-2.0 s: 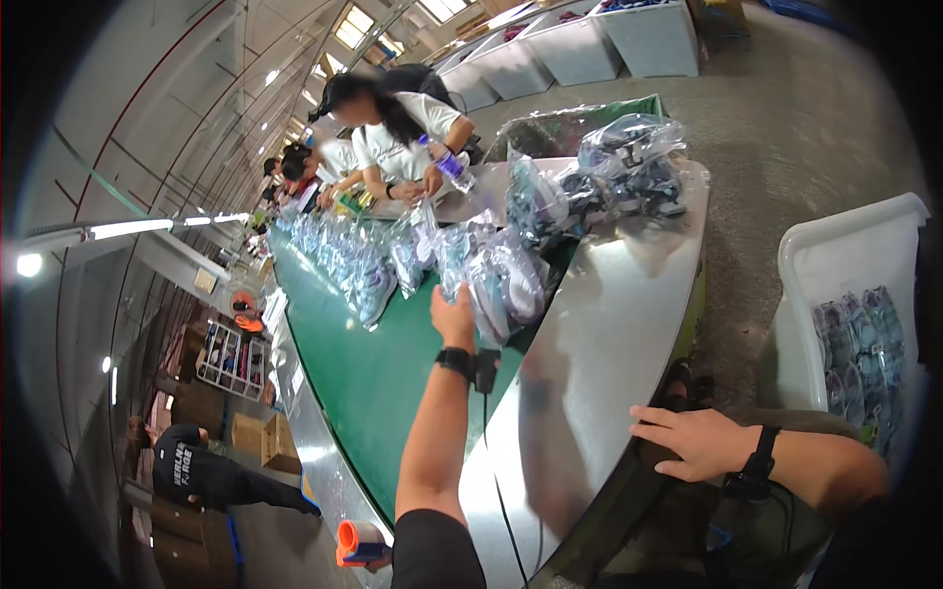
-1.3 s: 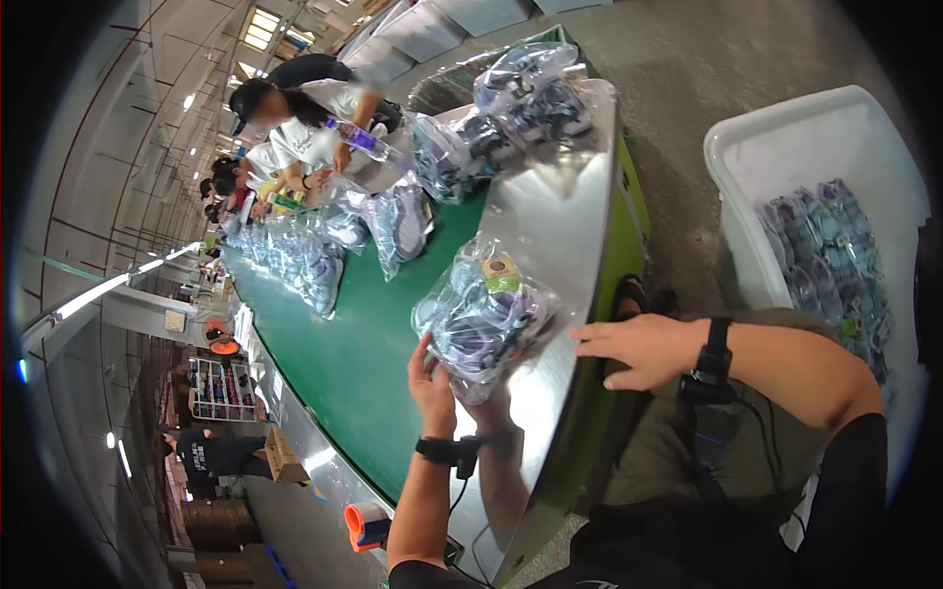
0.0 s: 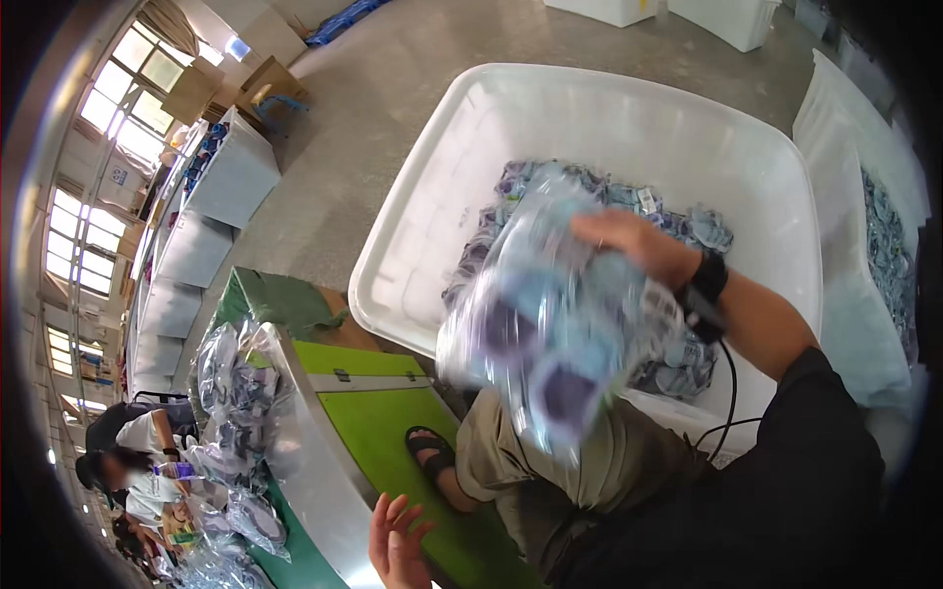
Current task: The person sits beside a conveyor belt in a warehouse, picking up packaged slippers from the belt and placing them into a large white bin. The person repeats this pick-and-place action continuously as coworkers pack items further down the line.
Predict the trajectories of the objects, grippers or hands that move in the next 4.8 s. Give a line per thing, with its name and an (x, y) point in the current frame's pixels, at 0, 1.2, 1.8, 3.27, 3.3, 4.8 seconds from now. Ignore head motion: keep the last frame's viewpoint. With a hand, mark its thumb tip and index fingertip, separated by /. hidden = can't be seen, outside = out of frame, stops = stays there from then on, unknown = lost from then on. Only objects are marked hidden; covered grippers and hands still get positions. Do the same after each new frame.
bagged pair of blue-purple shoes: (253, 521) (272, 513) (335, 541) (565, 273) (571, 252) hidden
bagged pair of blue-purple shoes: (228, 449) (228, 449) (228, 449) (228, 449) (228, 449) (195, 410)
left hand: (394, 534)/(385, 498) (264, 527)/(275, 534) (322, 587)/(316, 574) (398, 518)/(395, 473) (380, 518)/(381, 481) (221, 436)/(193, 427)
right hand: (572, 235)/(550, 253) (432, 450)/(424, 448) (436, 468)/(428, 460) (617, 233)/(591, 223) (623, 201)/(598, 198) (451, 427)/(422, 399)

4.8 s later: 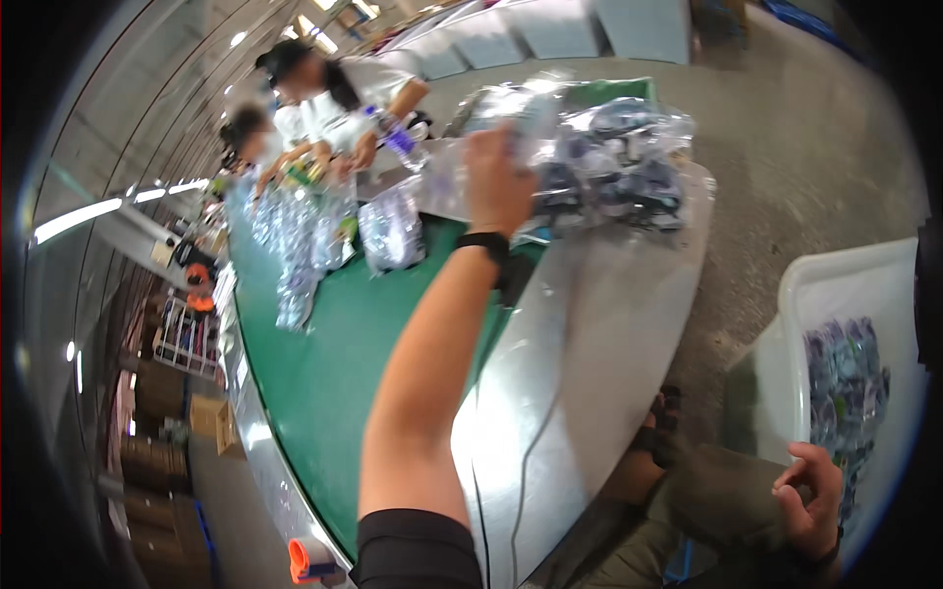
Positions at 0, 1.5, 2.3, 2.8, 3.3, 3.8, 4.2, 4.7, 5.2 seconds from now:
bagged pair of blue-purple shoes: (519, 121) (505, 181) stops
bagged pair of blue-purple shoes: (298, 290) (298, 306) (413, 481) (470, 536) (230, 578) outside (494, 529) (526, 484) (505, 503)
left hand: (528, 175)/(509, 131) (319, 331)/(311, 330) (448, 550)/(460, 534) (441, 399)/(459, 381) (263, 361)/(275, 356) (468, 573)/(461, 559) (466, 551)/(486, 543) (508, 577)/(521, 575) (462, 555)/(476, 569)
right hand: (782, 492)/(795, 447) (515, 454)/(503, 437) (511, 399)/(510, 378) (522, 376)/(522, 378) (455, 220)/(461, 211) (657, 551)/(655, 544) outside/(514, 584) (508, 586)/(515, 581) (588, 580)/(595, 566)

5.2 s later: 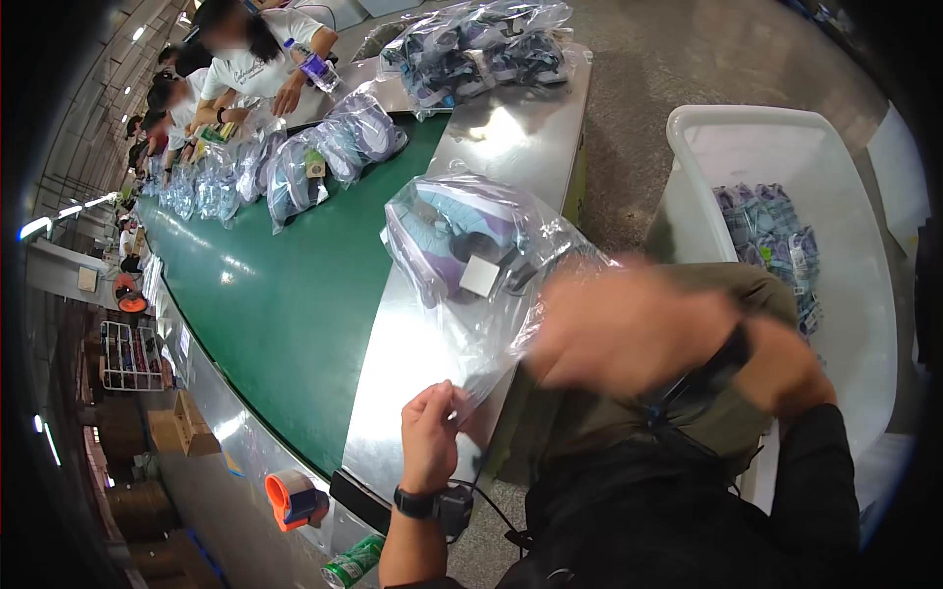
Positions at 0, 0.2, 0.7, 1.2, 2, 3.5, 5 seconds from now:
bagged pair of blue-purple shoes: (479, 262) (502, 271) (499, 258) (488, 286) (776, 284) hidden hidden
bagged pair of blue-purple shoes: (358, 137) (358, 137) (358, 137) (358, 137) hidden (414, 137) (738, 360)
left hand: (444, 387)/(462, 402) (436, 397)/(453, 399) (452, 381)/(447, 369) (413, 310)/(398, 298) (602, 334)/(605, 290) (379, 159)/(374, 167) (735, 319)/(701, 232)
right hand: (585, 325)/(586, 314) (786, 141)/(785, 153) (595, 288)/(575, 274) (545, 247)/(552, 241) (813, 284)/(792, 244) (815, 280)/(786, 265) (805, 311)/(762, 304)

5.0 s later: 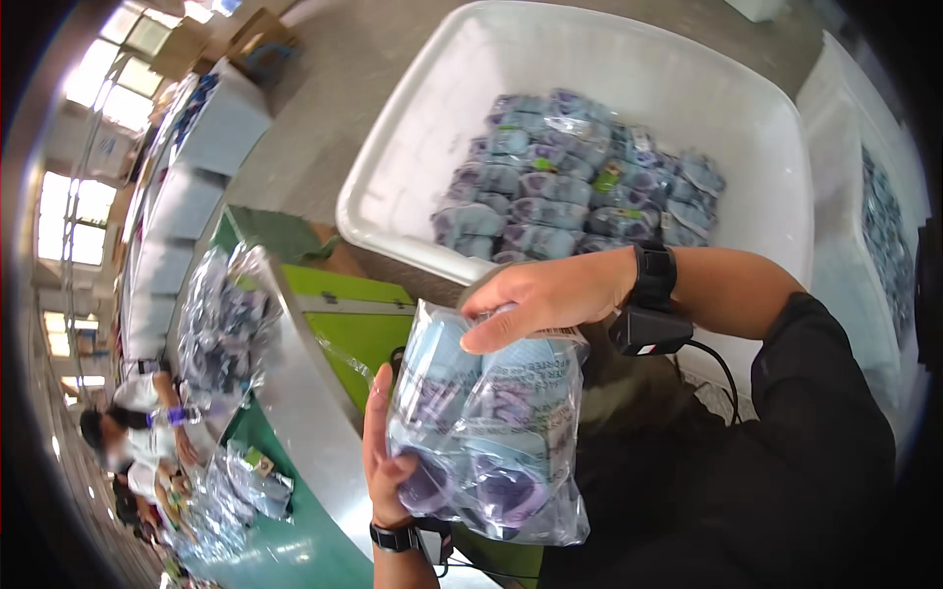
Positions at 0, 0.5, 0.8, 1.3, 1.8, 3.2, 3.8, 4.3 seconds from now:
bagged pair of blue-purple shoes: (486, 420) (550, 268) (646, 159) hidden hidden hidden hidden hidden
bagged pair of blue-purple shoes: (259, 479) (259, 479) (259, 479) (268, 469) (277, 460) (475, 393) (650, 175) (637, 176)
left hand: (402, 454)/(367, 374) (378, 349)/(409, 305) (325, 445)/(336, 426) (307, 504)/(306, 496) (267, 486)/(279, 487) (398, 425)/(375, 357) (361, 391)/(372, 368) (321, 475)/(332, 457)
right hand: (468, 348)/(464, 350) (598, 191)/(571, 180) (688, 140)/(671, 133) (662, 212)/(664, 202) (525, 216)/(504, 189) (461, 283)/(447, 292) (711, 139)/(685, 136) (648, 212)/(649, 217)

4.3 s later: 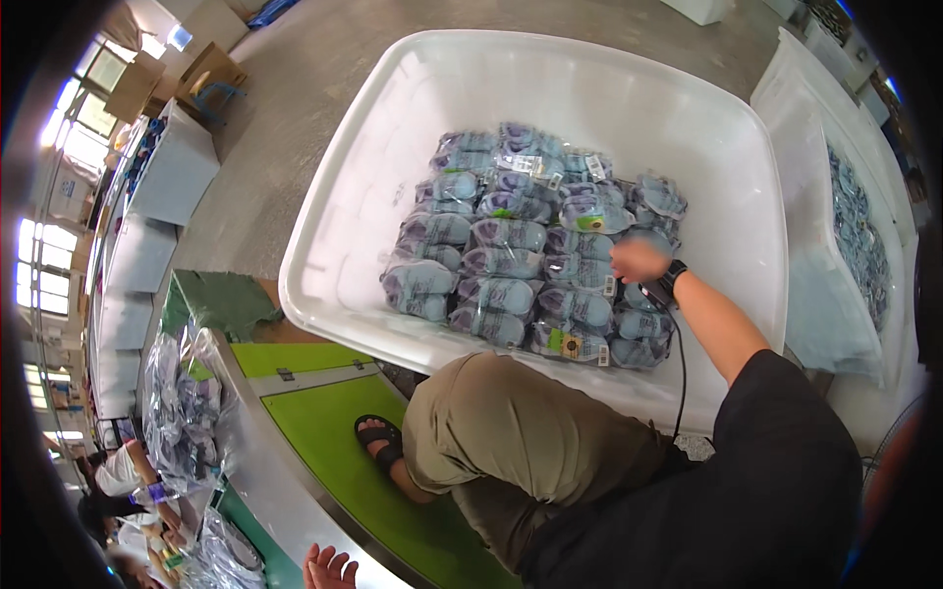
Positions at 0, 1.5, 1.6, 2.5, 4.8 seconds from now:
bagged pair of blue-purple shoes: (231, 548) (251, 541) (250, 544) (349, 520) hidden
left hand: (310, 565)/(316, 544) (250, 552)/(261, 567) (252, 555)/(262, 568) (336, 565)/(304, 550) (317, 365)/(314, 334)
right hand: (610, 249)/(611, 252) (429, 483)/(391, 472) (430, 485)/(393, 473) (431, 505)/(398, 490) (651, 341)/(623, 349)

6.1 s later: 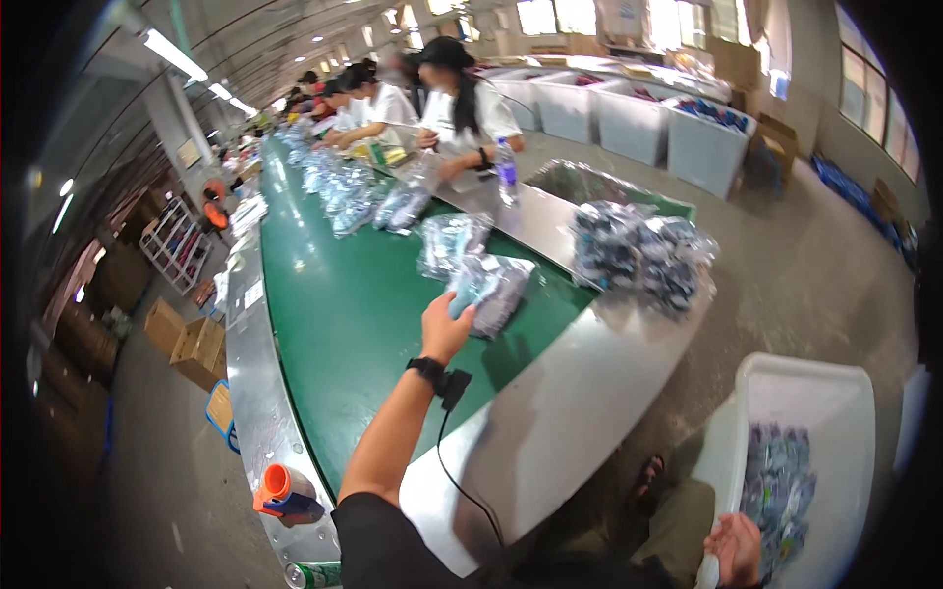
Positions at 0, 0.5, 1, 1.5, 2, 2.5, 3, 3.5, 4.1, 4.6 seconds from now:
bagged pair of blue-purple shoes: (492, 292) (498, 304) (536, 398) (533, 398) (631, 449) (716, 532) (806, 566) hidden hidden hidden
bagged pair of blue-purple shoes: (451, 243) (451, 243) (451, 243) (451, 243) (451, 243) (451, 243) (451, 243) (451, 243) (451, 243) (500, 275)
left hand: (472, 308)/(454, 293) (474, 301)/(453, 297) (491, 413)/(498, 381) (527, 410)/(483, 379) (595, 437)/(581, 408) (690, 525)/(699, 472) (692, 506)/(698, 483) (619, 458)/(620, 442) (517, 321)/(509, 314) (487, 278)/(457, 280)
right hand: (739, 516)/(724, 521) (734, 517)/(721, 517) (732, 512)/(719, 513) (730, 511)/(719, 510) (745, 503)/(733, 501) (731, 505)/(713, 504) (794, 581)/(789, 575) outside (765, 524)/(756, 519) (754, 515)/(748, 513)

